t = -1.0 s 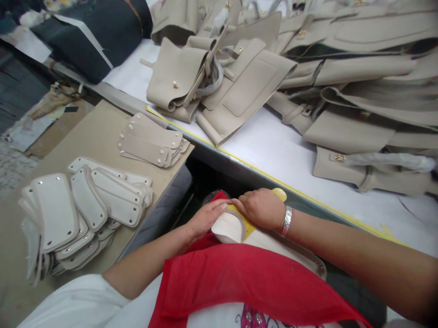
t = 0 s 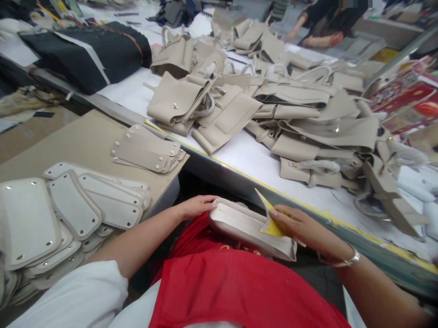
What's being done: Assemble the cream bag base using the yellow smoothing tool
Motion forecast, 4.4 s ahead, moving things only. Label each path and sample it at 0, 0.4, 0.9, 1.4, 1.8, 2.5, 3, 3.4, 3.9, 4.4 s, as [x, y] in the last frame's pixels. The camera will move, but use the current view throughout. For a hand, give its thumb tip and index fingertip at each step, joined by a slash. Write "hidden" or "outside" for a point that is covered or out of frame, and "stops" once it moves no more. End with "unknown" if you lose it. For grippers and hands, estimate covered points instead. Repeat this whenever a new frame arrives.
yellow smoothing tool: [271, 221] [251, 242] [222, 246] [210, 239] [218, 228] [286, 258] [354, 288] [332, 300] [323, 283] [306, 277]
cream handbag: [252, 231] [259, 231] [257, 234] [258, 233] [262, 226] [254, 228] [260, 234] [256, 231] [257, 231] [266, 234]
left hand: [219, 207]/[223, 200] [222, 198]/[231, 203] [206, 193]/[228, 201] [209, 196]/[227, 200] [221, 194]/[229, 197] [242, 202]/[236, 193] [291, 261]/[291, 229] [289, 264]/[305, 239] [284, 258]/[310, 241] [300, 269]/[310, 227]
right hand: [270, 210]/[269, 221] [255, 253]/[251, 250] [222, 246]/[220, 244] [210, 235]/[208, 234] [221, 228]/[213, 232] unknown

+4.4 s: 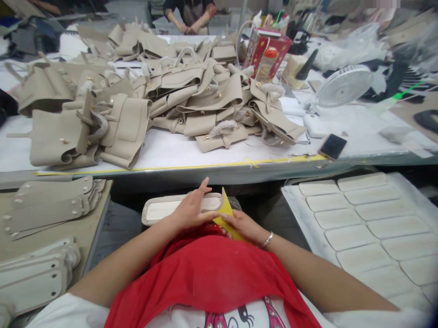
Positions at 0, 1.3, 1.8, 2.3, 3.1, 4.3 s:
yellow smoothing tool: [227, 219] [233, 174] [240, 183] [232, 183] [239, 150] [205, 156]
cream handbag: [181, 208] [177, 208] [177, 207] [182, 209] [185, 215] [171, 212]
left hand: [219, 217]/[213, 181] [219, 221]/[217, 193] [212, 220]/[210, 193] [219, 223]/[215, 195] [187, 205]/[184, 189] [132, 206]/[145, 196]
right hand: [220, 214]/[219, 222] [225, 170]/[225, 171] [230, 182]/[229, 181] [218, 186]/[219, 183] [241, 156]/[243, 156] [207, 160]/[214, 164]

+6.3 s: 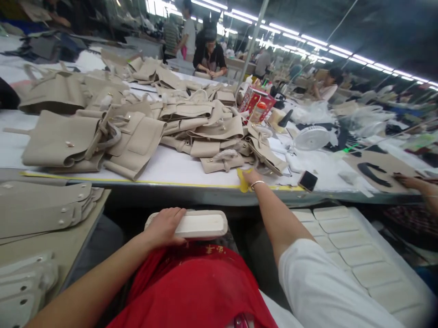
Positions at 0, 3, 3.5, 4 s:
small beige pouch with white base: hidden outside outside [228, 213]

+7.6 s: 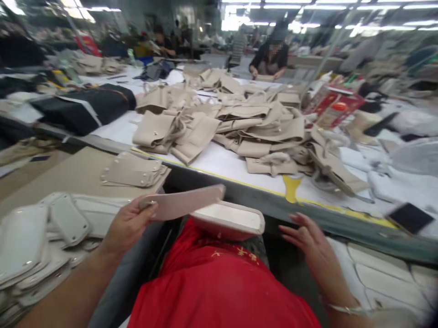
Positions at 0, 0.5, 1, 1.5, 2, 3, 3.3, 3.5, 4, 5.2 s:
cream handbag: [229, 221] [229, 221] [229, 221] [235, 231] [232, 218] [228, 231] [228, 231] [228, 231] [228, 231] [231, 223]
beige studded base panel: [181, 203] [227, 212] [228, 211] [231, 212] [233, 212] [231, 210] [229, 211] [229, 211] [228, 210] [227, 208]
left hand: [156, 205]/[160, 196] [204, 202]/[203, 200] [205, 200]/[200, 194] [247, 228]/[249, 203] [261, 234]/[261, 215] [206, 195]/[201, 194] [196, 200]/[191, 206] [197, 199]/[192, 206] [195, 201]/[191, 206] [193, 201]/[189, 206]

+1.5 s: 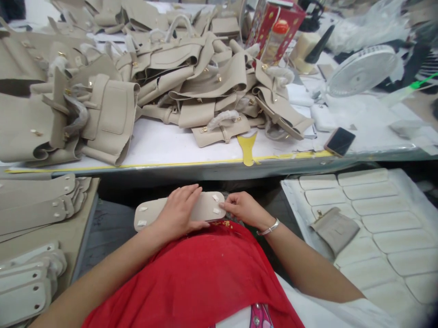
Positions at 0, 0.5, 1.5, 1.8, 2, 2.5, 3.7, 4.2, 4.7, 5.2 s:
cream handbag: [192, 230] [187, 214] [189, 228] [189, 228] [189, 228] [189, 228] [189, 217] [178, 220] [184, 219] [185, 219]
beige studded base panel: [180, 211] [182, 211] [179, 210] [179, 210] [178, 210] [176, 211] [173, 210] [164, 209] [174, 208] [175, 211]
left hand: [203, 222]/[200, 191] [220, 220]/[217, 198] [139, 206]/[136, 206] [131, 216]/[130, 225] [131, 215]/[130, 224] [132, 216]/[130, 224] [129, 217]/[128, 225] [142, 216]/[142, 195] [172, 227]/[168, 197] [172, 232]/[168, 199]
right hand: [219, 204]/[228, 212] [222, 204]/[230, 212] [211, 204]/[226, 213] stops

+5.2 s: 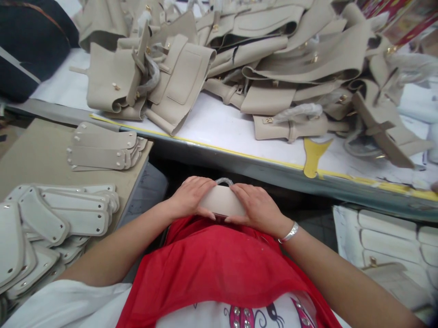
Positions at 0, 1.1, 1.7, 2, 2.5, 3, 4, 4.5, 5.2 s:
left hand: [215, 220]/[216, 186] [217, 205]/[219, 185] [218, 214]/[221, 183] [219, 214]/[220, 186] [226, 205]/[220, 188] [224, 199]/[220, 187] [261, 207]/[254, 196] [258, 212]/[255, 192] [252, 219]/[254, 193]
right hand: [227, 220]/[230, 189] [229, 206]/[233, 187] [232, 212]/[233, 187] [230, 213]/[234, 189] [229, 219]/[234, 191] [237, 199]/[241, 191] [264, 207]/[262, 196] [279, 215]/[280, 221] [266, 209]/[269, 219]

